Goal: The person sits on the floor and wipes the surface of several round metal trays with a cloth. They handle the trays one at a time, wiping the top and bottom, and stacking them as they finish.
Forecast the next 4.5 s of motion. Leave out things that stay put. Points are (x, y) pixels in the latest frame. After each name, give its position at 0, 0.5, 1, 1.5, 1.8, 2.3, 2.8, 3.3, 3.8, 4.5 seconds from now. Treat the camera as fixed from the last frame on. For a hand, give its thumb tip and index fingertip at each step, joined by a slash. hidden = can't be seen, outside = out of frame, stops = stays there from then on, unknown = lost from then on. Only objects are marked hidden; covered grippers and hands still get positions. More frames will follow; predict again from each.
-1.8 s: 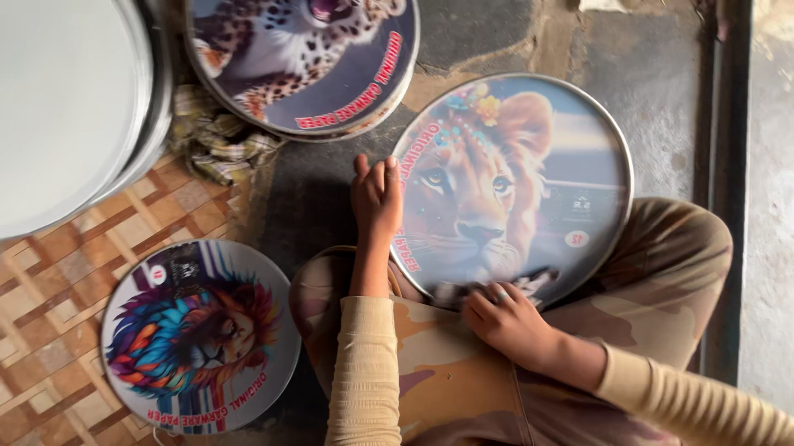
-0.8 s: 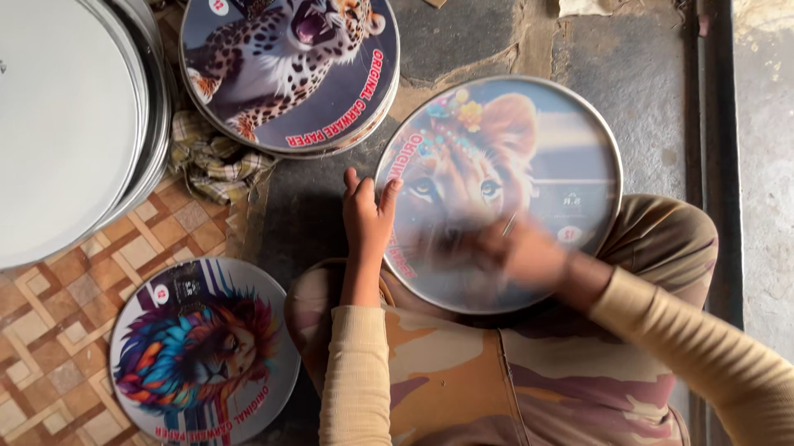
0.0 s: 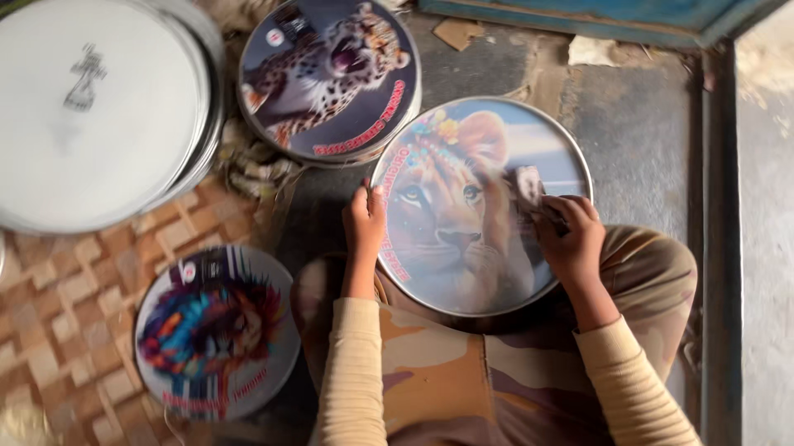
round tray with flower-crowned lioness print: (481, 206) (311, 26) (338, 64) (339, 76) (318, 80) (333, 77) (321, 71) stops
round tray with rainbow-maned lion print: (217, 332) (217, 332) (217, 332) (217, 332) (217, 332) (217, 332) (217, 332) (217, 332) (232, 312) (255, 324)
small grey wiping cloth: (533, 196) (515, 186) (492, 194) (485, 200) (483, 199) (481, 199) (481, 199) (470, 213) (464, 221) (464, 214)
left hand: (383, 186)/(374, 194) (295, 110)/(293, 103) (368, 143)/(368, 133) (322, 139)/(283, 143) (283, 141)/(282, 150) (323, 158)/(306, 170) (295, 261)/(269, 265) (273, 316)/(251, 311) (227, 341)/(148, 349) (243, 316)/(173, 322)
right hand: (541, 214)/(548, 197) (518, 203)/(528, 189) (497, 210)/(503, 196) (492, 214)/(496, 200) (489, 213)/(494, 198) (487, 212)/(492, 199) (488, 210)/(493, 196) (482, 224)/(484, 208) (480, 230)/(476, 213) (477, 222)/(474, 207)

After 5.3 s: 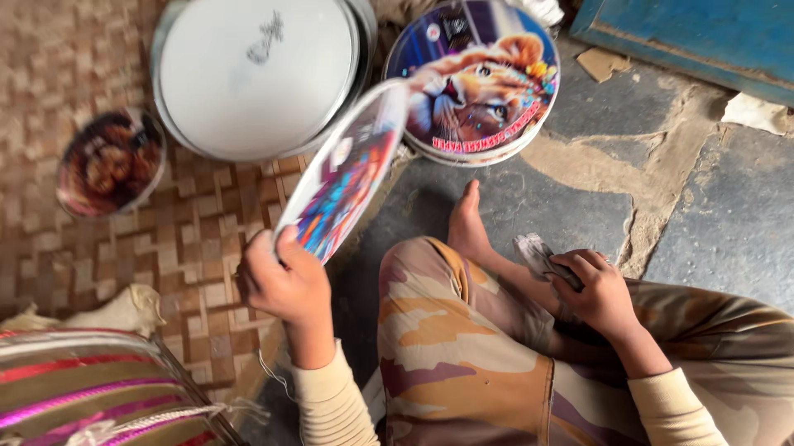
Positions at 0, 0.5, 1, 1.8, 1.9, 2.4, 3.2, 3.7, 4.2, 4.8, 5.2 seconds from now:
round tray with rainbow-maned lion print: (342, 176) (551, 266) (556, 241) (554, 238) (557, 239) (551, 230) (561, 239) (566, 236) (573, 238) (586, 235) (583, 236)
small grey wiping cloth: (541, 258) (557, 258) (533, 196) (454, 288) (459, 276) (530, 167) (467, 269) (595, 176) (654, 157) (588, 194) (598, 282)
left hand: (284, 226)/(276, 232) (470, 172)/(464, 177) (479, 166)/(488, 172) (477, 157)/(495, 169) (478, 156)/(497, 167) (492, 163)/(494, 178) (505, 173)/(490, 179) (512, 185)/(488, 178) (516, 190)/(488, 176) stops
right hand: (554, 282)/(555, 262) (562, 294)/(574, 277) (543, 226)/(549, 213) (472, 309)/(457, 293) (479, 282)/(467, 266) (531, 211)/(535, 198) (474, 292)/(464, 273) (581, 223)/(594, 222) (646, 195)/(649, 179) (597, 240)/(594, 219) (590, 315)/(593, 304)

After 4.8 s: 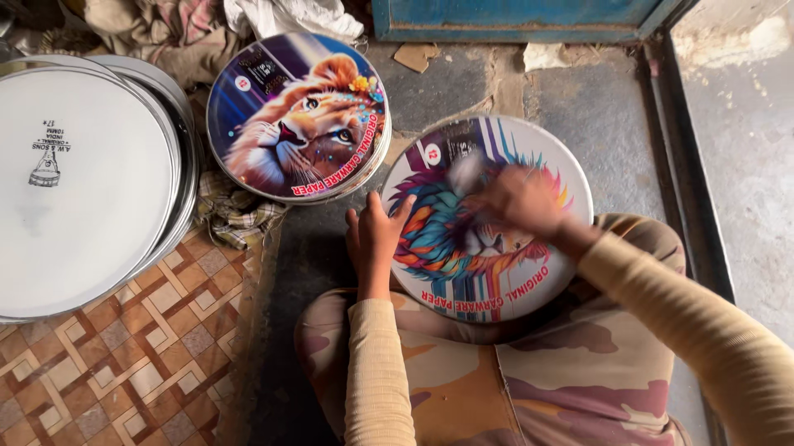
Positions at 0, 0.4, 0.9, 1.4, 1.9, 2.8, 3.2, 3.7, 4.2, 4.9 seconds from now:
round tray with rainbow-maned lion print: (486, 218) (485, 221) (484, 225) (478, 228) (481, 229) (488, 231) (499, 216) (495, 266) (520, 303) (488, 263)
small grey wiping cloth: (469, 177) (511, 247) (513, 222) (532, 155) (546, 160) (442, 121) (458, 314) (671, 298) (675, 342) (499, 275)
left hand: (413, 200)/(380, 207) (410, 196)/(378, 203) (408, 198)/(381, 205) (406, 200)/(383, 204) (406, 198)/(381, 203) (403, 209)/(384, 203) (380, 209)/(378, 204) (354, 214)/(358, 207) (404, 229)/(398, 189) (399, 204)/(384, 213)
right hand: (494, 214)/(484, 197) (519, 278)/(517, 268) (519, 248)/(518, 232) (539, 184)/(540, 171) (570, 181)/(561, 169) (455, 147)/(443, 134) (476, 311)/(461, 300) (688, 314)/(687, 303) (662, 302)/(676, 291) (532, 279)/(529, 271)

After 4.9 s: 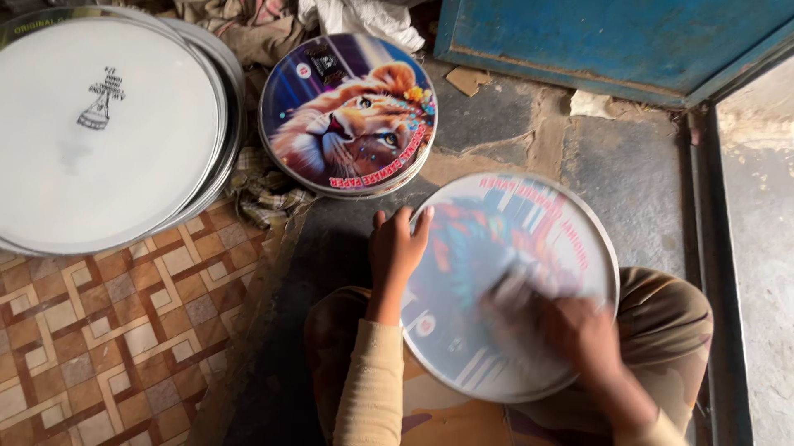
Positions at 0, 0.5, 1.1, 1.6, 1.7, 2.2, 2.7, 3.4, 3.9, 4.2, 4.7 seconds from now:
round tray with rainbow-maned lion print: (509, 286) (498, 254) (496, 251) (503, 243) (507, 241) (504, 248) (504, 246) (508, 231) (473, 182) (330, 117) (329, 58)
small grey wiping cloth: (515, 301) (434, 302) (426, 249) (521, 190) (520, 148) (513, 154) (518, 328) (437, 298) (602, 264) (602, 243) (561, 237)
left hand: (430, 212)/(412, 218) (409, 193)/(407, 204) (403, 197)/(409, 206) (410, 198)/(409, 213) (415, 203)/(411, 215) (416, 199)/(410, 219) (418, 192)/(409, 212) (410, 197)/(405, 209) (333, 197)/(349, 199) (268, 217)/(270, 213) (349, 140)/(340, 135)
right hand: (549, 311)/(546, 302) (453, 317)/(432, 307) (421, 275)/(411, 262) (526, 200)/(517, 191) (526, 175)/(522, 158) (528, 166)/(509, 156) (501, 340)/(504, 340) (441, 325)/(425, 314) (611, 255)/(613, 254) (618, 218)/(627, 211) (565, 213)/(567, 207)

